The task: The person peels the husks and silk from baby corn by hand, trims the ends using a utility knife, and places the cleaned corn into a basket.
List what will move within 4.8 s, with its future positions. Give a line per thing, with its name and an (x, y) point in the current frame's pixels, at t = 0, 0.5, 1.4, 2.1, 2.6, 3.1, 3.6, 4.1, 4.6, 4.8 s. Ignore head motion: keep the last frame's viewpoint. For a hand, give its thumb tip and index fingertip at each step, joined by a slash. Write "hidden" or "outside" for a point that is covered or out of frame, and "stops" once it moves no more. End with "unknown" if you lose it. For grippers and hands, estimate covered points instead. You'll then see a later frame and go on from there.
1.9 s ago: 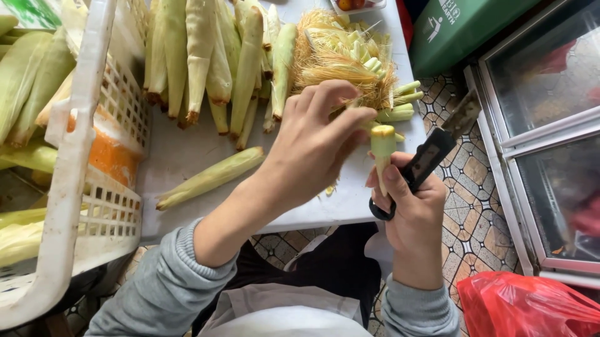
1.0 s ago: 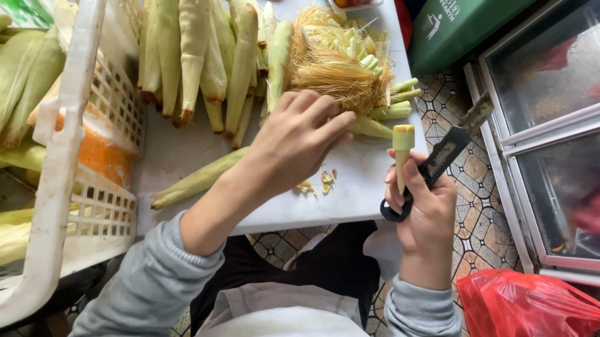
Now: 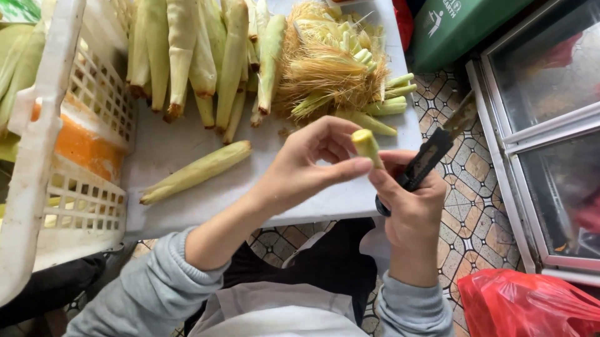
black utility knife: (427, 159) (433, 131) outside outside outside outside (395, 86) (423, 80) outside outside
peeled baby corn with a green base: (370, 153) (323, 120) outside outside outside hidden hidden hidden hidden hidden
baby corn in a pale green husk: (197, 172) (197, 172) (197, 172) (197, 172) (197, 172) (197, 172) (197, 172) (243, 139) outside (328, 1)
left hand: (367, 165)/(366, 136) (310, 127)/(312, 93) outside outside outside outside (229, 172)/(243, 146) (245, 142)/(245, 155) outside (330, 8)/(346, 38)
right hand: (373, 167)/(378, 155) (386, 142)/(380, 136) outside (345, 22)/(344, 30) unknown

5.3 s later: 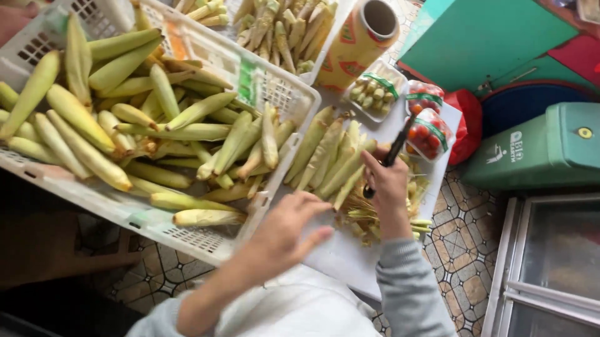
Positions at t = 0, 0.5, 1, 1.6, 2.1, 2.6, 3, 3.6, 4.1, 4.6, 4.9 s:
black utility knife: (394, 152) (380, 148) (383, 173) (389, 192) (386, 195) (385, 196) (375, 183) (314, 154) (317, 160) (387, 169) (422, 229)
baby corn in a pale green husk: (352, 170) (336, 159) stops
slender yellowish baby corn: hidden hidden hidden hidden hidden hidden (203, 138) (233, 141) (248, 145) (322, 168) (347, 232)
left hand: (324, 227)/(327, 202) (161, 175)/(155, 170) (200, 171)/(199, 172) (179, 176)/(202, 160) (186, 160)/(193, 155) (202, 160)/(197, 166) (192, 140)/(193, 126) (250, 148)/(247, 139) (259, 161)/(257, 142) (321, 178)/(327, 162) (351, 222)/(360, 230)
right hand: (361, 152)/(367, 149) (355, 150)/(365, 141) (356, 166)/(359, 158) (365, 187)/(363, 179) (364, 191)/(362, 184) (363, 194)/(360, 185) (340, 188)/(336, 171) (268, 167)/(275, 150) (276, 165)/(282, 150) (346, 173)/(359, 142) (424, 224)/(407, 204)

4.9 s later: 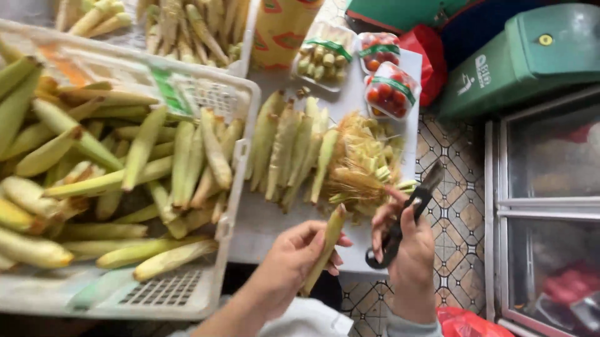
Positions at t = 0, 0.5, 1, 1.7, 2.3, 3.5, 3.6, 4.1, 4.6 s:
black utility knife: (405, 215) (390, 236) (342, 266) (336, 260) (337, 260) (335, 252) stops
slender yellowish baby corn: (324, 248) (311, 234) (311, 247) stops
left hand: (326, 236)/(338, 240) (319, 234)/(329, 230) (327, 247)/(328, 248) (321, 246)/(330, 247) (318, 245)/(329, 248) (324, 248)/(330, 248) (326, 248)/(330, 247) stops
right hand: (406, 211)/(383, 190) (381, 242)/(382, 217) (340, 279)/(347, 256) (332, 280)/(341, 257) (334, 279)/(342, 257) (332, 275)/(340, 254) (333, 276)/(340, 253) (333, 275)/(342, 251) (333, 272)/(342, 247)

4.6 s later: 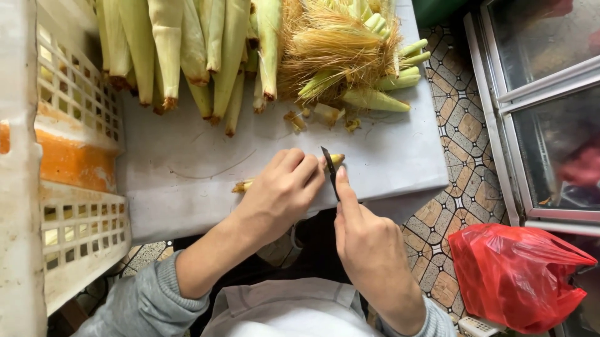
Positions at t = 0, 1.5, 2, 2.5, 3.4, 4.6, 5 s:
black utility knife: (332, 174) (331, 169) (329, 171) (330, 171) (329, 172) (385, 217) (377, 215)
slender yellowish baby corn: (289, 173) (287, 165) (286, 167) (285, 167) (286, 168) (316, 151) (316, 175)
left hand: (319, 169)/(318, 166) (310, 159)/(315, 158) (311, 157)/(314, 153) (303, 158)/(311, 157) (303, 163)/(312, 155) (317, 157)/(315, 150) (313, 161)/(329, 145)
right hand: (338, 212)/(341, 170) (338, 206)/(340, 164) (337, 208)/(339, 166) (337, 206)/(338, 165) (337, 210)/(337, 167) (372, 225)/(374, 197) (372, 216)/(363, 197)

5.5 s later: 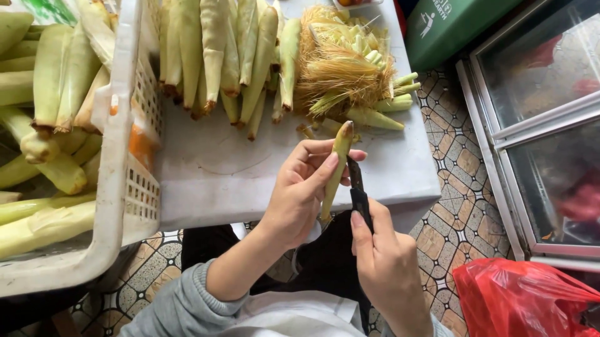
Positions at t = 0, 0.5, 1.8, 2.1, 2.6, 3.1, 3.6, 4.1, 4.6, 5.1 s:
black utility knife: (359, 201) (356, 201) (334, 240) (425, 181) (407, 167) (395, 163) (406, 148) (444, 31) outside outside
slender yellowish baby corn: (336, 168) (334, 167) (317, 120) (347, 163) (351, 176) (344, 172) (328, 150) (345, 75) (391, 11) (403, 12)
loose curled corn husk: hidden hidden hidden hidden hidden hidden (356, 164) (378, 96) stops
left hand: (334, 159)/(339, 151) (335, 164)/(338, 155) (307, 119)/(315, 111) (344, 150)/(354, 139) (351, 169)/(350, 149) (354, 162)/(346, 142) (321, 133)/(327, 110) (340, 61)/(355, 44) (383, 23)/(377, 39) (381, 25)/(376, 45)
right hand: (356, 221)/(356, 196) (354, 221)/(353, 197) (342, 259)/(348, 249) (363, 203)/(376, 184) (357, 178)/(368, 172) (354, 166)/(358, 166) (364, 150)/(369, 149) (397, 30)/(405, 25) outside outside

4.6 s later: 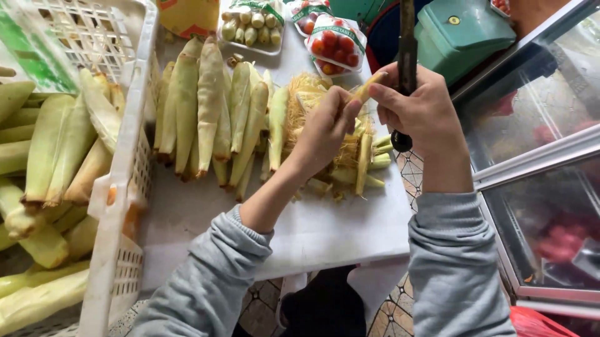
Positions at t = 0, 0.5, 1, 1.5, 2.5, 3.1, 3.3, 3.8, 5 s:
black utility knife: (407, 66) (427, 65) (427, 64) (426, 63) (414, 67) (429, 65) (431, 67) (476, 71) (494, 103)
slender yellowish baby corn: (364, 94) (373, 95) (372, 94) (373, 90) (371, 86) (378, 84) (381, 83) (433, 68) (444, 102)
tuft of golden corn silk: hidden (351, 107) (341, 106) (341, 102) (337, 97) (337, 96) (337, 96) (343, 96) (355, 159)
left hand: (357, 102)/(353, 113) (355, 104)/(352, 119) (353, 103)/(349, 121) (349, 101)/(346, 120) (345, 104)/(345, 120) (346, 103)/(347, 118) (345, 104)/(348, 116) (348, 105)/(353, 113) (388, 100)/(362, 97)
right hand: (368, 86)/(374, 86) (388, 80)/(392, 78) (386, 76)/(391, 75) (383, 71)/(390, 72) (366, 89)/(373, 73) (375, 75)/(391, 68) (379, 75)/(395, 70) (437, 54)/(444, 43) (448, 87)/(450, 81)

